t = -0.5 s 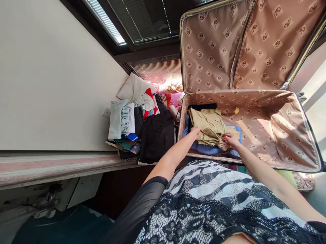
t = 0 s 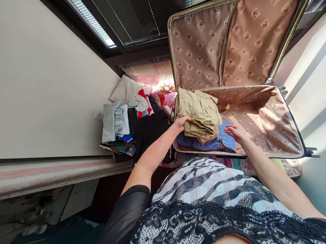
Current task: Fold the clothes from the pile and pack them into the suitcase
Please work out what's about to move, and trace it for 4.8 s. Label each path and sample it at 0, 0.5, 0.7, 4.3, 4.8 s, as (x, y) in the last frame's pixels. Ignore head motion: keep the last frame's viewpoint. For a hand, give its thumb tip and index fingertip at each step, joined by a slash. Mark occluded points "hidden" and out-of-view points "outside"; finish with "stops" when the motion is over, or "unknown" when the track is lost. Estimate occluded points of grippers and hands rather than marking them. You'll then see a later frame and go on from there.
khaki shorts: (191, 112) (174, 92) (137, 98) (147, 156) (147, 156)
beige garment: hidden (193, 126) (181, 103) hidden hidden
turquoise patterned cloth: hidden hidden hidden (188, 141) (186, 171)
right hand: (225, 127)/(226, 127) (192, 129)/(195, 108) (181, 114)/(184, 93) (189, 146)/(187, 145) unknown

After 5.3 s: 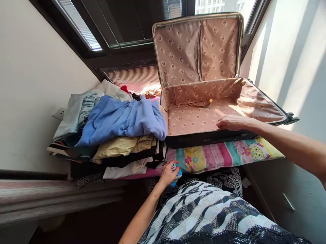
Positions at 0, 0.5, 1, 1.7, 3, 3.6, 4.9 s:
turquoise patterned cloth: (176, 174) (186, 169) (191, 166) (214, 150) (212, 149) (217, 142) (218, 139)
tan suitcase strap with buckle: (221, 121) (223, 126) (224, 135) (220, 133) (229, 126) (225, 127) (222, 127)
left hand: (178, 167)/(179, 164) (189, 164)/(191, 161) (194, 162)/(195, 160) (217, 147)/(219, 141) (215, 146)/(216, 139) (216, 135)/(219, 131) (218, 135)/(219, 131)

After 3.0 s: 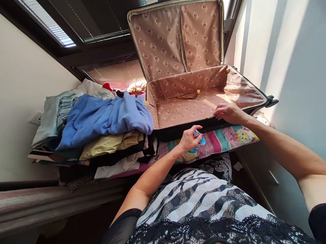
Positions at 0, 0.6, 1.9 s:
turquoise patterned cloth: (199, 138) (204, 131) (204, 128)
left hand: (202, 135)/(202, 128) (203, 124)/(205, 120) (204, 125)/(205, 120)

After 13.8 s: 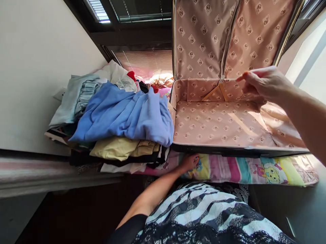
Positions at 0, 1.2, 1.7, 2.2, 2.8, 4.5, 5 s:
small blue garment: (155, 119) (155, 119) (155, 119) (155, 119) (151, 116) (213, 94) (236, 80)
turquoise patterned cloth: (198, 163) (263, 160) (220, 118) (201, 136) stops
left hand: (201, 160)/(200, 161) (178, 181)/(176, 174) (165, 175)/(165, 172) (147, 184)/(152, 178) (137, 132)/(142, 120) (252, 32)/(260, 45) (215, 113)/(213, 98)
right hand: (240, 76)/(236, 84) (265, 155)/(257, 149) (218, 115)/(216, 117) unknown

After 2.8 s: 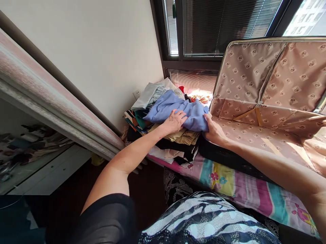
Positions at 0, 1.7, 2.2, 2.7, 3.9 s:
small blue garment: (196, 116) (255, 105) (276, 100) (226, 123) (215, 126)
left hand: (182, 125)/(187, 118) (291, 71)/(298, 78) (254, 120)/(253, 111) (220, 135)/(219, 126) (181, 122)/(182, 122)

